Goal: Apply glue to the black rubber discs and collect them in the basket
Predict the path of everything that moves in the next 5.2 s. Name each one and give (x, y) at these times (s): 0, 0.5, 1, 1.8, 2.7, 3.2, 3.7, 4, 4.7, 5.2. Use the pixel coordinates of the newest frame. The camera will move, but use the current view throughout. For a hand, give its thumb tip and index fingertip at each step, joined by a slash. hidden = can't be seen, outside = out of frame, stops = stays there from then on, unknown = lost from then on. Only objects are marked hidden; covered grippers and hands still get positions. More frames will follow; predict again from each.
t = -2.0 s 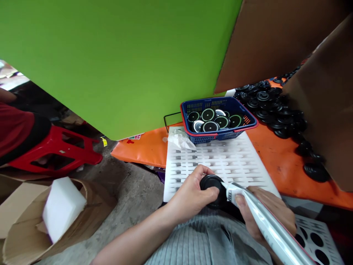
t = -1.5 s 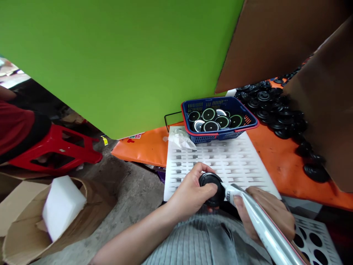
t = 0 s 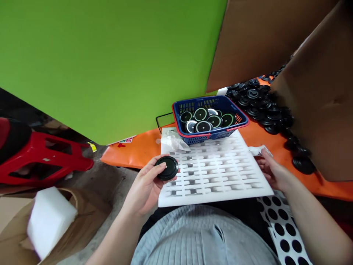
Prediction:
white glue tube: (260, 152) (260, 152) (260, 152) (260, 152) (260, 152) (260, 152) (260, 152) (274, 149) (267, 200) (268, 212)
black rubber disc: (167, 167) (175, 170) (188, 177) (200, 180) (204, 127) stops
black rubber disc: hidden hidden hidden hidden hidden (264, 125) (212, 183) (204, 188) (205, 191) (207, 193)
thin pale green ring: hidden hidden (190, 179) (200, 180) (204, 127) stops
left hand: (168, 165)/(168, 157) (169, 163)/(176, 159) (176, 164)/(189, 165) (201, 180)/(207, 184) (187, 160)/(184, 148) (207, 176)/(206, 167) (219, 187)/(218, 176) (210, 192)/(209, 175) (220, 198)/(221, 187) (222, 198)/(221, 192)
right hand: (265, 153)/(265, 165) (195, 187)/(194, 192) (211, 190)/(199, 186) (206, 175)/(200, 172) (247, 96)/(245, 100) (266, 121)/(264, 124) (264, 153)/(263, 157) (269, 146)/(268, 150) (225, 194)/(221, 187) (227, 196)/(231, 206)

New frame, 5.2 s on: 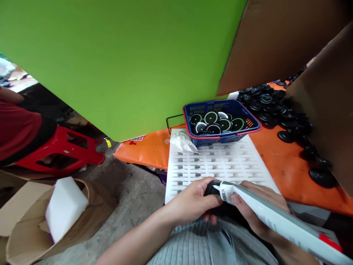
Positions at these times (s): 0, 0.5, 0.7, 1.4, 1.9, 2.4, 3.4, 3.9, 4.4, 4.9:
white glue tube: (279, 220) (280, 223) (281, 222) (277, 225) (272, 227) (272, 228) (267, 229) (264, 229) (272, 227) (257, 153)
black rubber disc: (215, 194) (216, 196) (216, 196) (215, 197) (216, 198) (213, 197) (214, 194) (213, 190) (210, 184) (182, 168)
left hand: (230, 200)/(228, 195) (228, 194)/(227, 193) (228, 196)/(224, 192) (226, 202)/(222, 188) (224, 201)/(223, 188) (220, 199)/(217, 185) (219, 194)/(220, 179) (218, 188)/(219, 177) (218, 181)/(214, 172) (184, 162)/(187, 159)
right hand: (235, 199)/(240, 209) (240, 197)/(240, 203) (242, 198)/(242, 205) (243, 198)/(245, 209) (242, 197)/(245, 209) (242, 201)/(245, 211) unknown

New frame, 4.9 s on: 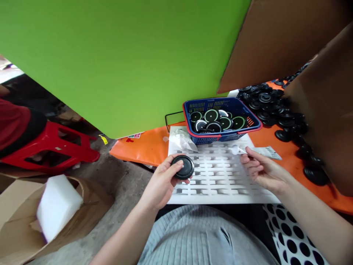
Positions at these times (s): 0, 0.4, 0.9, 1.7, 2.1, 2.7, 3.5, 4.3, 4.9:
white glue tube: (256, 152) (253, 157) (253, 157) (253, 157) (253, 157) (253, 157) (253, 157) (260, 153) (275, 173)
black rubber disc: (182, 167) (176, 167) (188, 175) (206, 179) (211, 170) (201, 123) stops
black rubber disc: hidden hidden hidden hidden hidden (267, 115) hidden (201, 170) (210, 184)
thin pale green ring: hidden hidden (200, 174) (206, 179) (211, 170) (201, 123) stops
left hand: (184, 161)/(187, 158) (171, 161)/(177, 158) (176, 162)/(190, 165) (208, 175)/(215, 180) (214, 178)/(204, 148) (182, 155)/(185, 150) (237, 183)/(231, 162) (204, 169)/(204, 165) (218, 185)/(215, 177)
right hand: (248, 149)/(248, 157) (202, 181)/(201, 184) (218, 185)/(210, 181) (212, 174)/(211, 180) (220, 153)/(217, 163) (270, 105)/(267, 109) unknown

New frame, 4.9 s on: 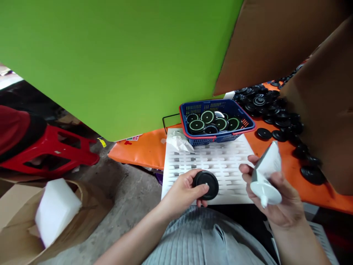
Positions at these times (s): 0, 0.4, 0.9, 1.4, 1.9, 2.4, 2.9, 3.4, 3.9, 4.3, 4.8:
white glue tube: (266, 173) (260, 179) (266, 191) (275, 211) (280, 215) (290, 221) (293, 224) (292, 226) (293, 228) (289, 228) (284, 229)
black rubber disc: (206, 185) (211, 191) (212, 192) (212, 195) (215, 195) (215, 195) (216, 194) (217, 195) (217, 193) stops
left hand: (212, 186)/(210, 178) (219, 193)/(218, 188) (218, 196)/(220, 191) (220, 198)/(221, 196) (223, 193)/(220, 194) (225, 195)/(218, 189) (226, 197)/(223, 185) (223, 195)/(225, 185) (222, 195)/(220, 183) (221, 194)/(218, 183) (220, 193)/(218, 182)
right hand: (274, 168)/(254, 158) (234, 181)/(233, 179) (227, 186)/(227, 183) (228, 190)/(237, 205) (232, 189)/(235, 201) (235, 192)/(239, 204) (239, 193)/(243, 206) (240, 193)/(242, 204) (242, 192)/(241, 201) (243, 194)/(245, 207) (243, 194)/(242, 204)

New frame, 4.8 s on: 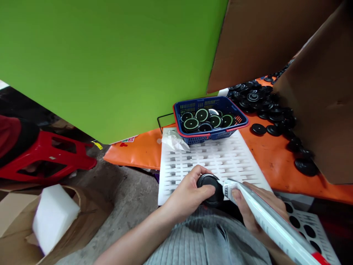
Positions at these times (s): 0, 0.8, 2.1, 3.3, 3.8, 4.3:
white glue tube: (273, 222) (262, 221) hidden (228, 160) stops
black rubber disc: (210, 190) (211, 188) (173, 161) (188, 180) (192, 170) (197, 130)
left hand: (214, 190)/(213, 179) (219, 184)/(217, 176) (174, 155)/(175, 153) (187, 181)/(192, 167) (193, 174)/(200, 167) (192, 153)/(189, 137)
right hand: (237, 190)/(236, 200) (235, 198)/(236, 203) unknown

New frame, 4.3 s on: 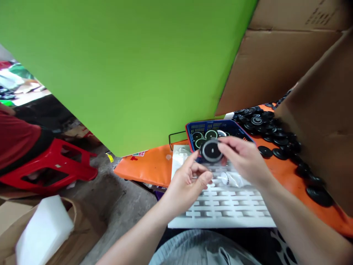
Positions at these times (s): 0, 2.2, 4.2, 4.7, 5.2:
black rubber disc: (212, 150) (184, 168) hidden hidden hidden
black rubber disc: (265, 152) hidden (267, 149) (254, 161) (201, 195)
blue basket with red rim: (220, 134) (218, 158) hidden hidden hidden
left hand: (211, 173)/(205, 156) (160, 155)/(176, 159) unknown

